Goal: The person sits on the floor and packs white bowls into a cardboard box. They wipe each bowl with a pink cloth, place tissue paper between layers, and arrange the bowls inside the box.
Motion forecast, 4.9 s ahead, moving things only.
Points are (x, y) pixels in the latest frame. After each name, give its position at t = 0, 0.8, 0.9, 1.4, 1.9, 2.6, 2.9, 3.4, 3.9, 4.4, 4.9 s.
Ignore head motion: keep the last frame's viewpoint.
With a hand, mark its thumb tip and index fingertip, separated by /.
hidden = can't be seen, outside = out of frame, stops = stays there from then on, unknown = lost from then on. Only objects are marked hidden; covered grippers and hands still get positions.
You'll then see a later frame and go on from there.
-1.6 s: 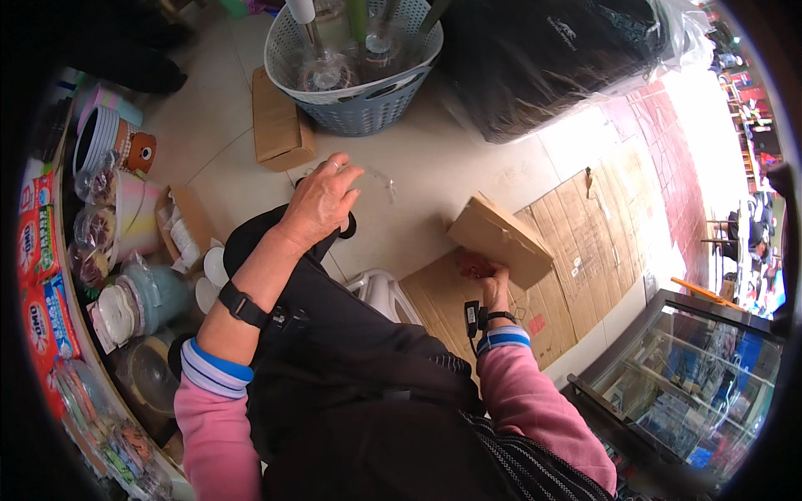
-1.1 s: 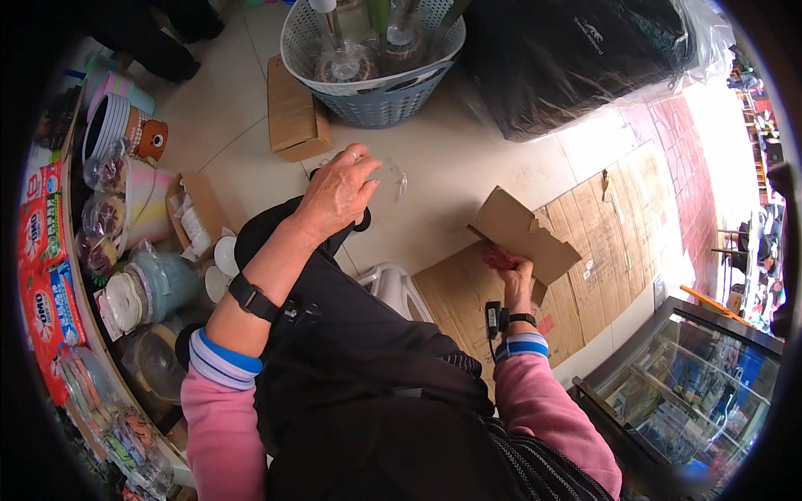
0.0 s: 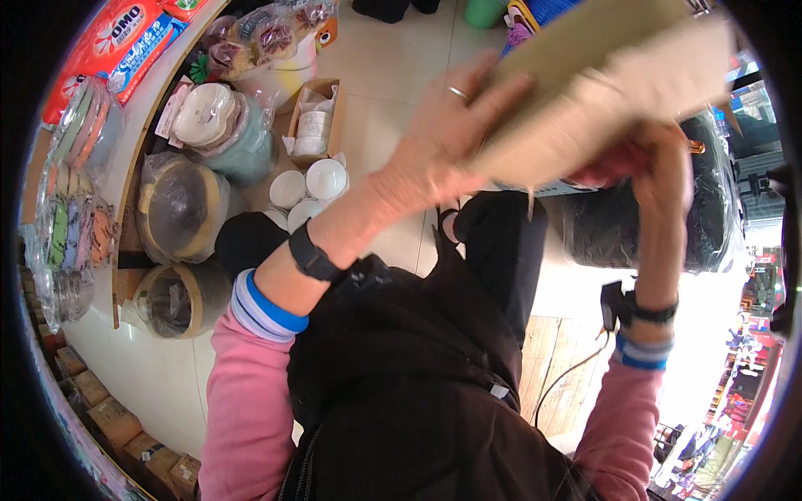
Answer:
open brown cardboard box: (599, 90) (398, 214) (394, 215) (409, 214) (418, 215) (410, 217) stops
pink cloth: (612, 163) (414, 235) (419, 215) (458, 126) (483, 71) (455, 83) (435, 103) (434, 98) (426, 99) (399, 109) (347, 158)
white bowl: (274, 220) (274, 220) (274, 220) (274, 220) (274, 220) (274, 220) (274, 220) (269, 242) (268, 240) (246, 212) (292, 137)
white tissue paper sheet: hidden (268, 243) (268, 243) (268, 243) (268, 243) (268, 243) (268, 243) (268, 249) (268, 248) (262, 210) (294, 150)
left hand: (507, 175)/(530, 93) (366, 230)/(355, 214) (360, 236)/(346, 221) (402, 239)/(376, 218) (389, 242)/(379, 235) (339, 261)/(333, 261) (302, 240)/(297, 240) (264, 255)/(253, 258) (256, 260)/(250, 257) (242, 235)/(238, 229) (258, 155)/(254, 134)
right hand: (637, 130)/(633, 119) (411, 203)/(412, 207) (416, 184)/(411, 188) (476, 90)/(461, 84) (515, 58)/(489, 50) (476, 63)/(461, 56) (453, 79)/(436, 75) (450, 75)/(432, 73) (442, 72)/(422, 76) (404, 84)/(396, 88) (325, 135)/(328, 136)

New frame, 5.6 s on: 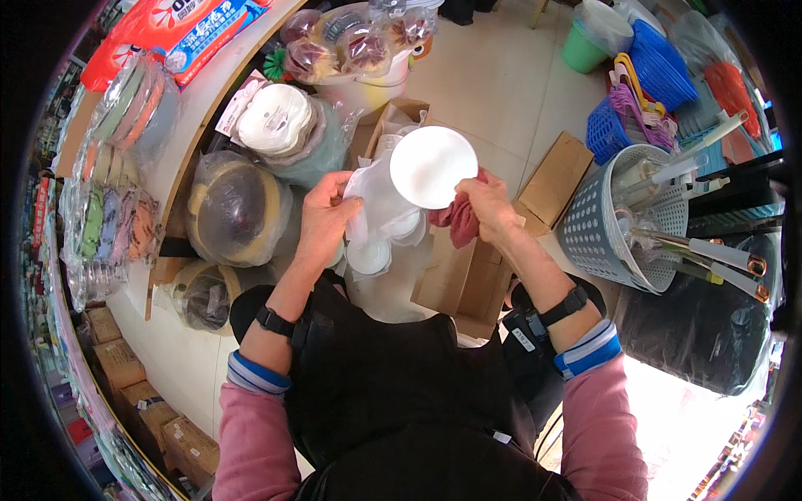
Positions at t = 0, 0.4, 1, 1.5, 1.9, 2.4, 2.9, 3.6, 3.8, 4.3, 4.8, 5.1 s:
pink cloth: (460, 215) (460, 225) (460, 169) (405, 207) (468, 236) (358, 187) (419, 135) (406, 230) (421, 200) (418, 150) (428, 212) (437, 169)
white bowl: (434, 167) (426, 180) (391, 197) (407, 197) (370, 179) (379, 167) (426, 197) (394, 164) (363, 146) (370, 168) (369, 155) (392, 163)
white tissue paper sheet: (376, 203) (374, 254) stops
left hand: (360, 202)/(359, 179) (372, 198)/(368, 172) (366, 173)/(373, 173) (393, 177)/(395, 167) (342, 166)/(353, 163) (379, 180)/(388, 178) (411, 212)/(414, 218) (370, 172)/(369, 159) (343, 161)/(346, 157) (375, 179)/(384, 197) (369, 172)/(377, 183) (374, 178)/(378, 175)
right hand: (459, 187)/(453, 173) (454, 196)/(447, 181) (460, 167)/(460, 155) (401, 199)/(394, 181) (466, 217)/(456, 211) (388, 225)/(360, 195) (435, 138)/(425, 144) (405, 197)/(392, 198) (442, 170)/(425, 167) (432, 162)/(428, 144) (437, 192)/(429, 186) (428, 164)/(433, 159)

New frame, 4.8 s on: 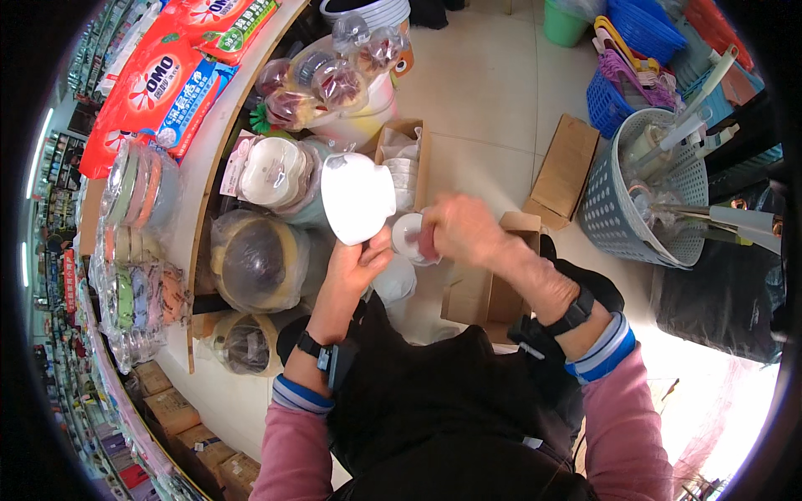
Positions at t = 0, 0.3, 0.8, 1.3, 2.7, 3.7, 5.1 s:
pink cloth: (429, 239) (427, 196) (492, 233) (454, 175) (382, 293) hidden (444, 261)
white bowl: (357, 198) (380, 201) (439, 210) (410, 229) (360, 203) (366, 211) (367, 208)
left hand: (366, 210)/(375, 220) (373, 215)/(377, 209) (408, 253)/(404, 215) (409, 259)/(412, 246) (349, 213)/(349, 194) (336, 219)/(345, 194) (355, 222)/(358, 197)
right hand: (433, 218)/(425, 213) (414, 196)/(424, 185) (466, 195)/(462, 188) (460, 144)/(452, 158) (380, 258)/(385, 276) (443, 240)/(440, 241) (428, 212)/(439, 217)

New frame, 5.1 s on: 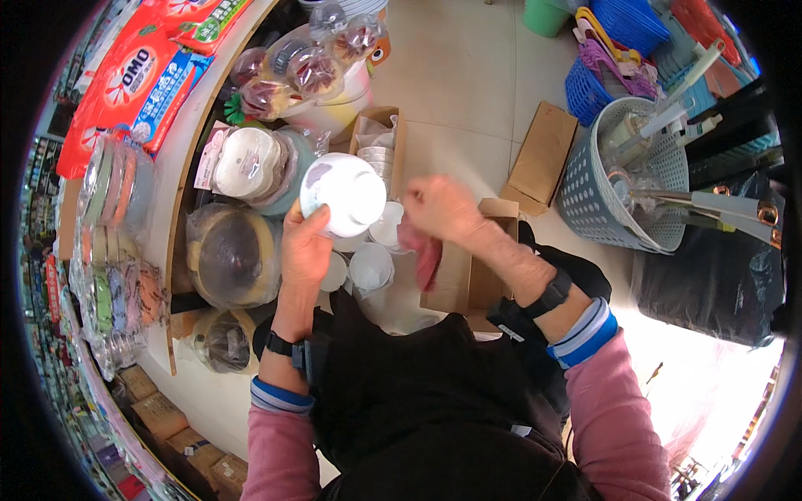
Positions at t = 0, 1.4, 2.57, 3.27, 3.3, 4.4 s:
pink cloth: (422, 248) (509, 223) (467, 275) (470, 266) (470, 266) hidden
white bowl: (342, 195) (482, 152) (408, 251) (415, 240) (415, 240) (419, 246)
white tissue paper sheet: (371, 268) (383, 221) (389, 216) (399, 212) (399, 212) (407, 217)
left hand: (330, 209)/(334, 185) (345, 227)/(344, 219) (363, 234)/(370, 225) (373, 227)/(384, 205) (374, 226)/(384, 206) (403, 258)/(402, 218)
right hand: (404, 199)/(416, 204) (511, 172)/(506, 173) (444, 230)/(439, 220) (453, 224)/(445, 204) (453, 224)/(445, 204) (452, 228)/(444, 215)

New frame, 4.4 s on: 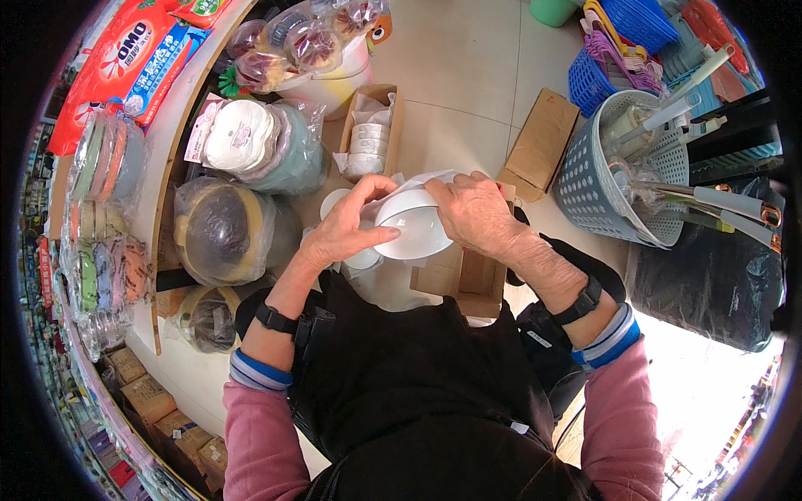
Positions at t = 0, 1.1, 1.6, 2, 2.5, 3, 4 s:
pink cloth: hidden hidden hidden (524, 177) (556, 193) (550, 238) (582, 215)
white bowl: (412, 223) (427, 219) (438, 205) (444, 211) (487, 229) (489, 243) (483, 217)
white tissue paper sheet: (401, 192) (415, 191) (433, 170) (442, 176) (485, 219) (488, 238) (491, 212)
left hand: (394, 234)/(395, 192) (393, 197)/(396, 195) (388, 199)/(390, 197) (430, 228)/(431, 166) (469, 197)/(476, 191) (477, 216)/(482, 215) (475, 211)/(483, 204)
right hand: (447, 206)/(440, 192) (455, 193)/(443, 168) (466, 185)/(457, 171) (467, 191)/(463, 186) (505, 202)/(502, 197) (533, 198)/(535, 182) (583, 192)/(581, 182)

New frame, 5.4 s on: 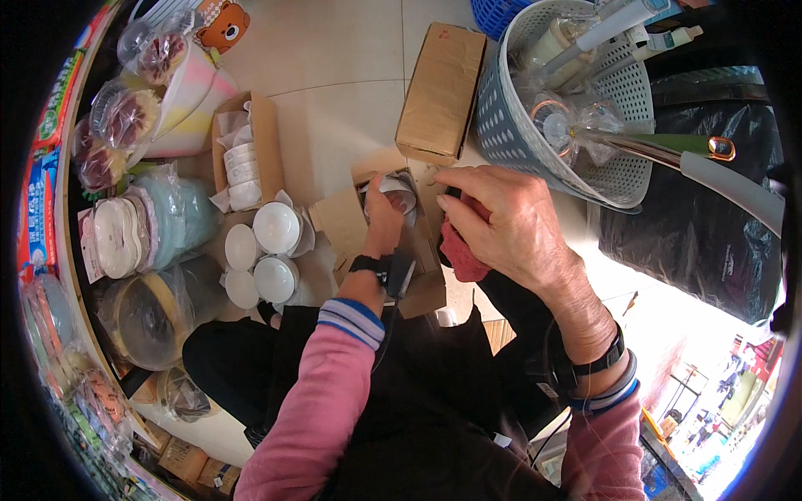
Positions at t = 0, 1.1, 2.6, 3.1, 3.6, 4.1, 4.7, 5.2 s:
pink cloth: (464, 245) (460, 247) (455, 243) (450, 237) (483, 103) (371, 125) (336, 137) (339, 147)
white bowl: (391, 198) (384, 183) stops
white tissue paper sheet: (392, 188) (384, 178) stops
left hand: (377, 172)/(390, 176) (376, 185)/(381, 179) (371, 182)/(380, 179) (375, 185)/(389, 185) (354, 220)/(362, 219) (261, 295)/(266, 296) (282, 287)/(273, 291) (281, 287)/(268, 289)
right hand: (452, 198)/(447, 180) (446, 199)/(444, 185) (443, 196)/(439, 181) (440, 183)/(436, 173) (533, 66)/(491, 54) (398, 71)/(363, 71) (343, 85)/(323, 92) (347, 91)/(329, 97)

